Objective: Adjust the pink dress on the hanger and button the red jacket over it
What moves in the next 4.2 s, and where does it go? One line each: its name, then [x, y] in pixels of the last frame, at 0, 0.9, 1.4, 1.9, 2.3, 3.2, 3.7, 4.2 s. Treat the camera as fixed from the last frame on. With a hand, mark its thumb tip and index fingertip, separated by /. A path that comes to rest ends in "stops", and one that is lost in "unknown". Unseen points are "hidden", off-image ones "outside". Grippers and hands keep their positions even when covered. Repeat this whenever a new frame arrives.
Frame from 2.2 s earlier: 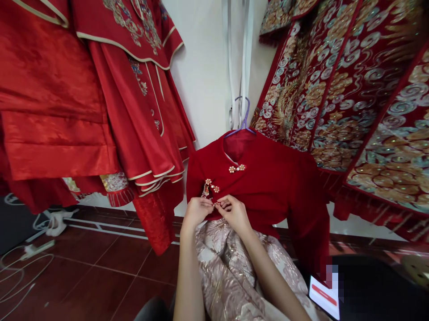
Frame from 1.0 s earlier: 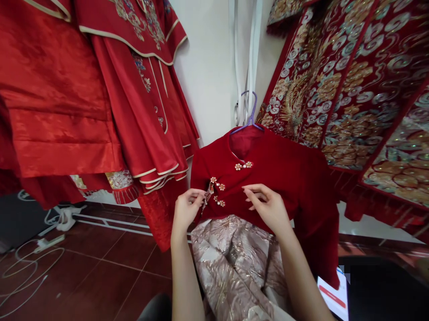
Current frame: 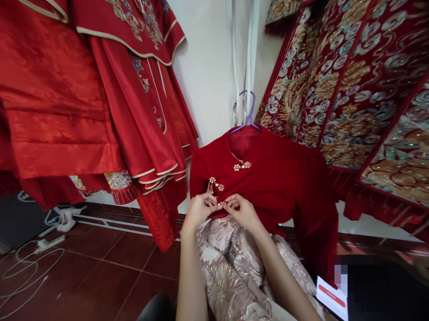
red velvet jacket: [261, 182] [261, 182] [260, 182] [259, 182] [259, 181] [272, 183] [268, 181] [269, 184]
left hand: [224, 207]/[218, 204] [225, 207]/[218, 205] [216, 185]/[217, 185] [218, 184]/[219, 182] [217, 183]/[219, 182] [247, 170]/[245, 167] stops
right hand: [225, 205]/[226, 202] [224, 206]/[225, 203] [235, 215]/[234, 212] [234, 222]/[233, 218] [233, 224]/[233, 218] [267, 232]/[254, 222] [278, 222]/[265, 213] [286, 174]/[288, 165]

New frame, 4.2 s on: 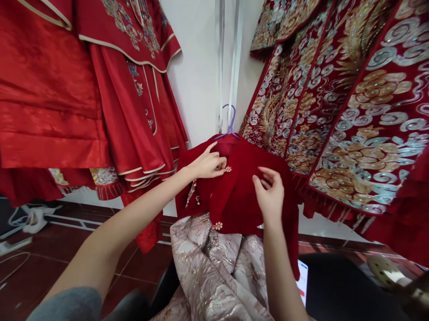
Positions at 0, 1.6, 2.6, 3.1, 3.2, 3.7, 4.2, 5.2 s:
red velvet jacket: [240, 185] [259, 196] [180, 195] stops
pink brocade dress: [220, 270] [220, 270] [221, 240] [219, 236] [220, 235] [219, 234] [221, 231] [220, 235]
left hand: [226, 171]/[224, 172] [186, 191]/[189, 192] [188, 181]/[185, 186] [198, 160]/[201, 160] [201, 157]/[204, 158] [204, 159]/[207, 160] unknown
right hand: [254, 177]/[257, 170] [274, 191]/[272, 191] [289, 231]/[275, 224] [300, 215]/[289, 203] [305, 209]/[300, 192] [300, 176]/[303, 158] [270, 151]/[267, 141] [268, 152]/[278, 158]

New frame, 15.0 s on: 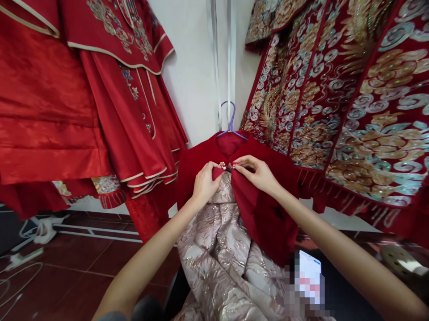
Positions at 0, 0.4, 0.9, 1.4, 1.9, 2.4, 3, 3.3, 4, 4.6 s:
red velvet jacket: [255, 190] [251, 190] [249, 189] [249, 191] [247, 192] [248, 190] [250, 183] [247, 181] [243, 183] [242, 184]
left hand: [222, 173]/[221, 168] [223, 172]/[222, 167] [224, 172]/[225, 168] [222, 172]/[224, 166] [227, 173]/[225, 169] [227, 172]/[227, 170] [231, 184]/[229, 175] [228, 191]/[229, 183] [200, 188]/[197, 183] [202, 184]/[201, 181]
right hand: [236, 169]/[235, 164] [234, 168]/[229, 165] [235, 167]/[230, 165] [233, 169]/[227, 167] [233, 171]/[228, 168] [230, 170]/[229, 165] [233, 182]/[240, 170] [238, 206]/[242, 196] [204, 190]/[203, 183] [208, 184]/[204, 178]

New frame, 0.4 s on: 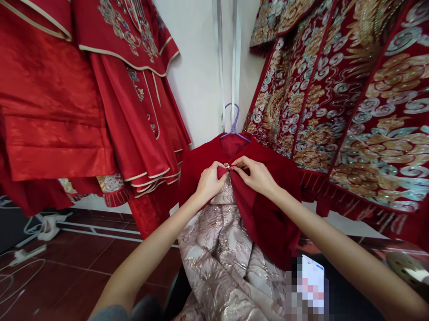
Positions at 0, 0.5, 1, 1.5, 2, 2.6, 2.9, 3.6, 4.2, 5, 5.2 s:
red velvet jacket: [253, 192] [251, 191] [252, 192] [250, 193] [251, 191] [253, 185] [251, 182] [246, 184] [245, 186] stops
left hand: [226, 173]/[225, 167] [227, 173]/[228, 169] [225, 173]/[227, 167] [230, 174]/[228, 170] [229, 173]/[230, 171] [234, 185]/[232, 176] [230, 192]/[231, 184] [202, 189]/[199, 183] [205, 185]/[203, 181] [203, 208]/[201, 203] [204, 215]/[204, 211]
right hand: [237, 169]/[232, 166] [238, 169]/[233, 167] [236, 170]/[230, 168] [236, 172]/[231, 169] [233, 171]/[232, 166] [236, 183]/[243, 172] [241, 207]/[245, 197] [207, 190]/[206, 183] [210, 184]/[207, 179] [223, 195]/[221, 197] [225, 216]/[225, 210]

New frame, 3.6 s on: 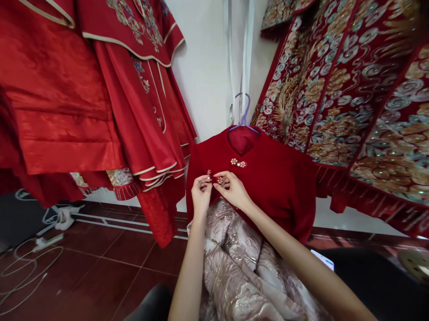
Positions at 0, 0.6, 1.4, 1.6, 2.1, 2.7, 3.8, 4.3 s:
left hand: [211, 183]/[207, 177] [213, 179]/[211, 176] [211, 202]/[209, 197] [212, 209]/[212, 205] [223, 218]/[225, 221] unknown
right hand: [215, 184]/[214, 177] [219, 178]/[215, 173] [233, 190]/[230, 192] [235, 210]/[234, 205] [233, 217]/[236, 212] [222, 213]/[228, 211] [221, 204]/[224, 203] [221, 203]/[223, 203]

